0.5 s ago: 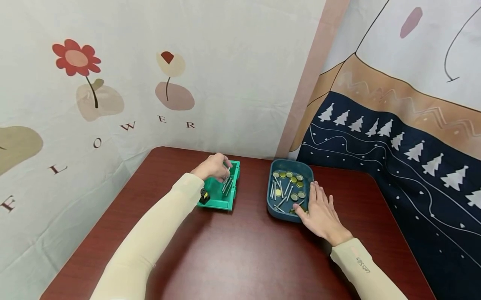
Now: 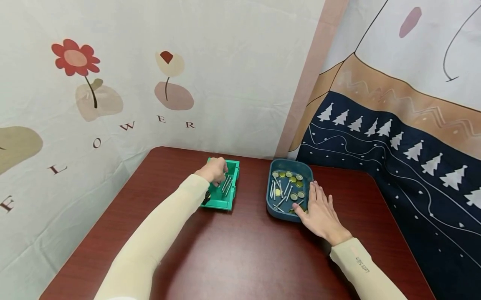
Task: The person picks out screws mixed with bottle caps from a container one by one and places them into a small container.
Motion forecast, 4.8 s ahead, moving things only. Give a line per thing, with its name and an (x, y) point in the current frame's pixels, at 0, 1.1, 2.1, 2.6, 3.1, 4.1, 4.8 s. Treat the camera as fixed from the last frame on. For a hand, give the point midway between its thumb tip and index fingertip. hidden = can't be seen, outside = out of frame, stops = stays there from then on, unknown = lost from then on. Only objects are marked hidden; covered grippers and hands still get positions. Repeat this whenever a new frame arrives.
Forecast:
left hand: (218, 174) (225, 164) (258, 169) (279, 179) (286, 184) (279, 197) (280, 189)

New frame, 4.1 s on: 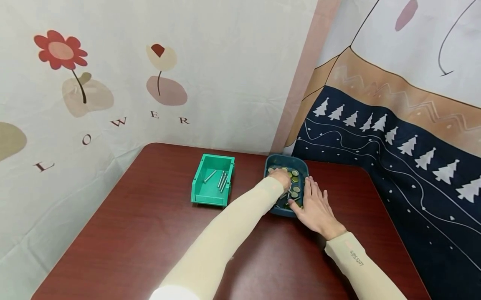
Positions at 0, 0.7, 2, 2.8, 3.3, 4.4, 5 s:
silver screw: hidden hidden (277, 180) (252, 174) (238, 170) (220, 172) (220, 177)
left hand: (275, 193) (276, 185) (273, 183) (248, 175) (233, 170) (215, 171) (213, 172)

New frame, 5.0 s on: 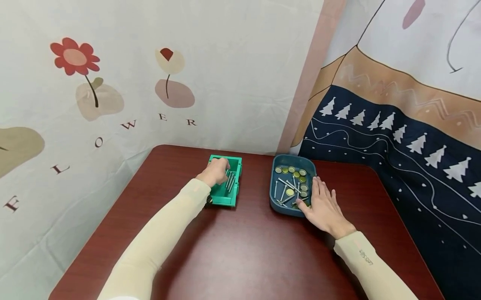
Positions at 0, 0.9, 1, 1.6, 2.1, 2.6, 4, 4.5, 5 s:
silver screw: hidden hidden hidden hidden hidden hidden (290, 183) (289, 178) (285, 173)
left hand: (221, 172) (243, 166) (249, 166) (284, 177) (284, 197) (289, 197) (285, 187) (285, 180) (282, 175)

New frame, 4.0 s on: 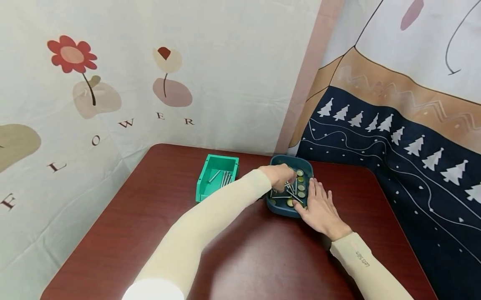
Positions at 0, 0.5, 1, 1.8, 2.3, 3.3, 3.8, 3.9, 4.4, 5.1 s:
silver screw: (286, 183) (286, 178) (281, 174) (264, 167) (254, 163) (226, 162) (224, 169) (224, 170) (218, 179) (218, 179)
left hand: (281, 187) (282, 181) (278, 176) (261, 167) (251, 164) (223, 163) (223, 170) (223, 170) (223, 166) (248, 169)

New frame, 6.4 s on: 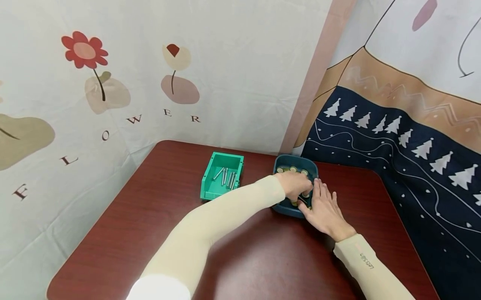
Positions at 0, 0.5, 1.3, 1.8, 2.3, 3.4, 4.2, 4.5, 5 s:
silver screw: hidden hidden hidden hidden (296, 185) (290, 174) (273, 166) (263, 163) (248, 159)
left hand: (295, 199) (293, 202) (289, 195) (287, 194) (289, 189) (282, 176) (270, 166) (260, 164) (244, 161)

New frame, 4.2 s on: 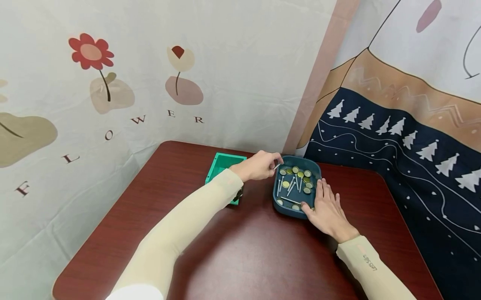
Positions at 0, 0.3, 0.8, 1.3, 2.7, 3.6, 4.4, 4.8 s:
silver screw: (277, 167) (267, 163) (251, 160) (237, 164) (228, 182) stops
left hand: (273, 167) (263, 165) (247, 162) (233, 164) (233, 166) (276, 171) (296, 176) (293, 180)

